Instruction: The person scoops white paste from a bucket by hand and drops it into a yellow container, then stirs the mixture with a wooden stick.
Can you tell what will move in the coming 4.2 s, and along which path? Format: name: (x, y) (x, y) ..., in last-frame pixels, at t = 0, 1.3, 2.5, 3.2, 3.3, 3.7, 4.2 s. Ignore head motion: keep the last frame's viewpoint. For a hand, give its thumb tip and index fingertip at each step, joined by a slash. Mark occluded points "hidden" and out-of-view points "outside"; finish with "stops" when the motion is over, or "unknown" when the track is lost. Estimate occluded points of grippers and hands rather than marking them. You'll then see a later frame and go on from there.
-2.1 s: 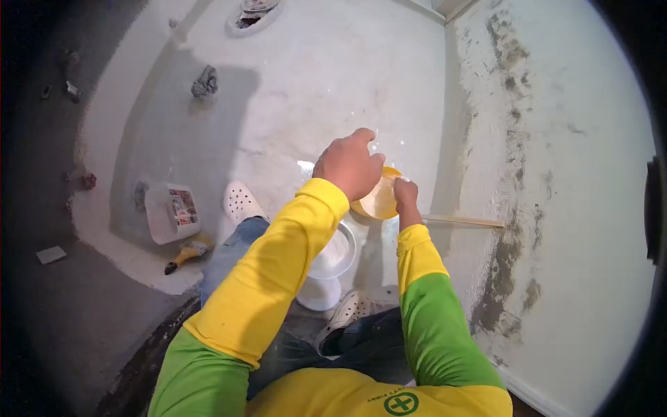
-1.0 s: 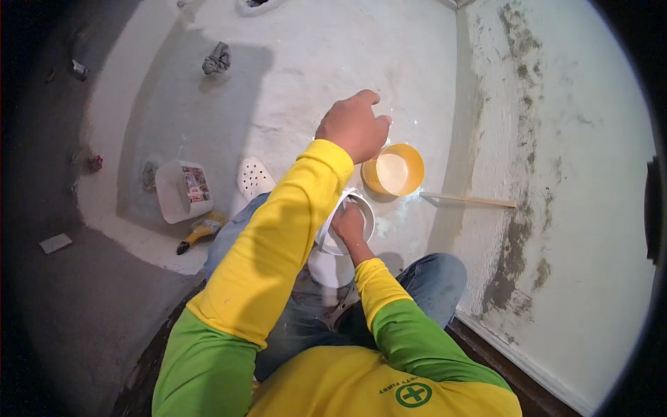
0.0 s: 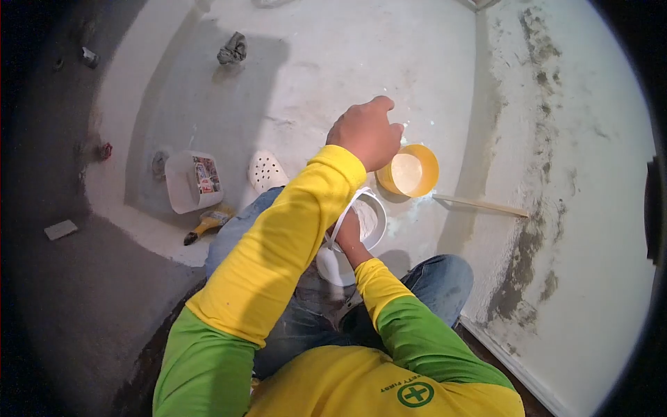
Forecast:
white plastic bucket: (357, 220) (356, 218) (356, 222) (375, 222) (375, 223) (369, 220) (353, 220)
small paste-covered scoop: hidden (348, 201) hidden hidden hidden (352, 233) (350, 221)
left hand: (396, 126)/(382, 109) (345, 195)/(339, 200) (339, 193)/(330, 199) (363, 199)/(342, 197) (365, 199)/(343, 199) (358, 194)/(342, 194) (342, 180)/(323, 186)
right hand: (328, 213)/(334, 207) (335, 208)/(342, 202) (348, 217)/(357, 211) (346, 218)/(353, 218) (340, 223)/(346, 218) (353, 199)/(345, 202) (355, 199)/(341, 201)

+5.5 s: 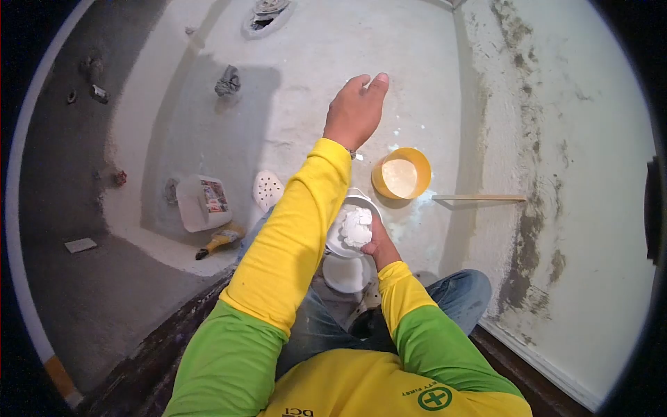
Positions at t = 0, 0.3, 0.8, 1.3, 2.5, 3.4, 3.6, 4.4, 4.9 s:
small paste-covered scoop: (356, 228) (376, 216) (412, 175) (404, 180) (355, 226) (354, 208) (349, 210) (352, 209) (355, 209)
left hand: (383, 77)/(365, 82) (382, 76)/(365, 81) (364, 76)/(348, 81) (373, 76)/(358, 81) (364, 57)/(361, 68) (384, 77)/(367, 83) (365, 73)/(350, 81) (370, 63)/(367, 77) (347, 62)/(349, 76)
right hand: (363, 208)/(347, 212) (382, 196)/(369, 200) (419, 159)/(408, 156) (407, 171)/(409, 173) (353, 222)/(360, 224) (346, 214)/(354, 215) (340, 216)/(350, 208) (343, 225)/(347, 220) (347, 214)/(359, 208)

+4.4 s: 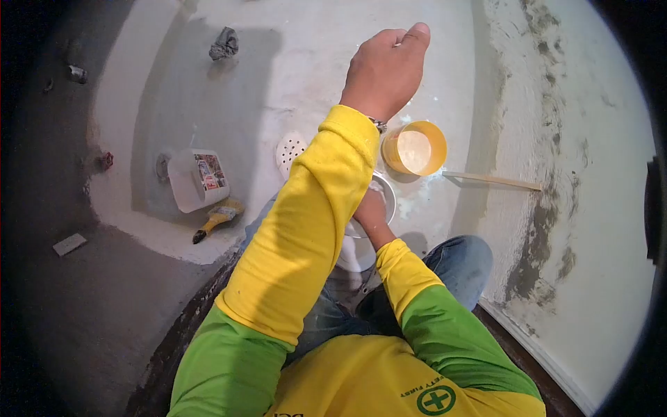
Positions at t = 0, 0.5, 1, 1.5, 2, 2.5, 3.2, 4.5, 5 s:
left hand: (422, 29)/(407, 44) (393, 22)/(385, 40) (404, 20)/(397, 38) (415, 17)/(412, 37) (413, 20)/(407, 39) (467, 57)/(447, 60) (489, 103)/(465, 97) (431, 41)/(418, 56) (453, 54)/(437, 70)
right hand: (353, 202)/(356, 196) (358, 190)/(370, 183) (353, 189)/(356, 181) (349, 198)/(357, 191) (343, 185)/(352, 180) (341, 196)/(352, 194) (350, 194)/(368, 193) (342, 193)/(354, 191) (339, 189)/(348, 193)

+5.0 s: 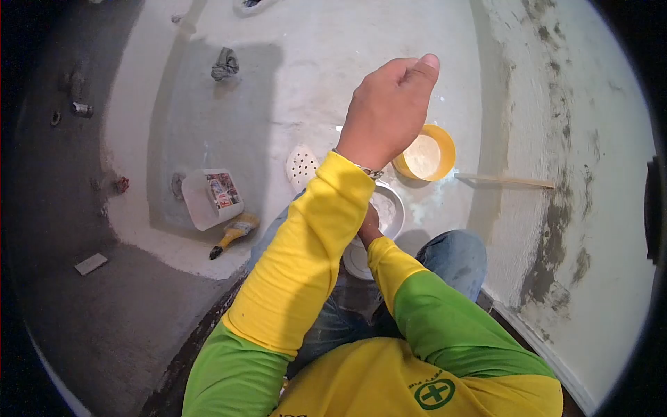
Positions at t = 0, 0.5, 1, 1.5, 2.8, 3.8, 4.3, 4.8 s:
small paste-covered scoop: hidden hidden (359, 219) (366, 214) (376, 218) (380, 213) (428, 179) (426, 153)
left hand: (430, 61)/(421, 78) (446, 69)/(434, 81) (444, 67)/(425, 76) (413, 51)/(407, 66) (416, 44)/(415, 69) (437, 50)/(414, 56) (440, 49)/(425, 64) (432, 51)/(419, 63)
right hand: (347, 200)/(358, 203) (345, 198)/(352, 200) (345, 194)/(342, 199) (360, 193)/(347, 197) (382, 199)/(366, 195) (386, 191)/(372, 192) (438, 161)/(428, 155) (435, 136)/(423, 131)

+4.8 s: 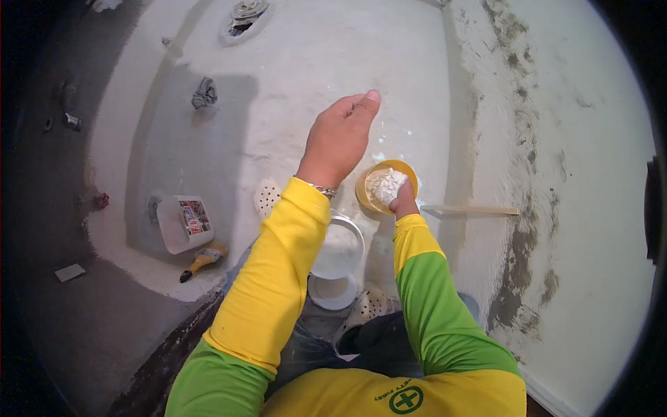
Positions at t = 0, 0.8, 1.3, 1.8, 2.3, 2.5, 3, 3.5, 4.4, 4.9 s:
small paste-covered scoop: (389, 187) (395, 186) (366, 230) hidden hidden hidden (340, 225) hidden hidden hidden
left hand: (373, 93)/(367, 104) (373, 91)/(371, 104) (336, 77)/(345, 102) (336, 78)/(337, 113) (336, 75)/(337, 108) (337, 78)/(341, 111) (341, 80)/(349, 105) (332, 76)/(335, 106) (334, 76)/(337, 105) (335, 76)/(340, 109)
right hand: (398, 170)/(387, 166) (394, 176)/(393, 177) (363, 228)/(358, 230) (328, 243)/(334, 248) (322, 248)/(328, 249) (320, 240)/(317, 244) (331, 224)/(339, 229) (315, 239)/(319, 231) (329, 243)/(336, 244) (319, 242)/(320, 241)

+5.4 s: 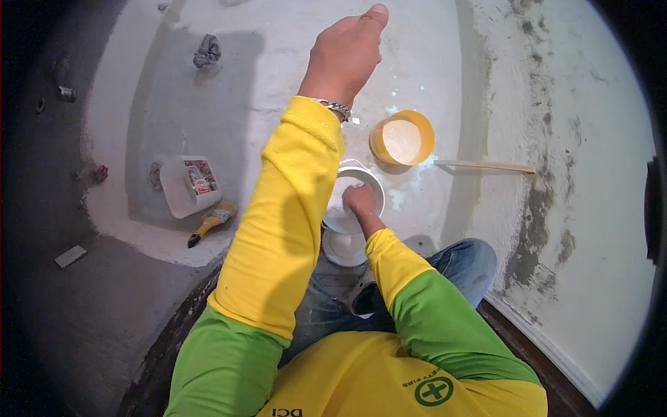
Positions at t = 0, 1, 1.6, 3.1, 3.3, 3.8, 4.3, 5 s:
small paste-covered scoop: hidden (342, 181) (338, 199) (357, 200) stops
left hand: (382, 7)/(383, 31) (361, 6)/(361, 41) (392, 18)/(386, 38) (377, 14)/(376, 44) (378, 16)/(379, 45) (381, 17)/(379, 47) (382, 16)/(381, 46) (395, 22)/(387, 45)
right hand: (350, 186)/(358, 190) (331, 175)/(343, 183) (335, 174)/(321, 181) (365, 179)/(351, 183) (365, 180)/(351, 183) (362, 181)/(349, 183) (360, 180)/(346, 178) (359, 184)/(343, 180)

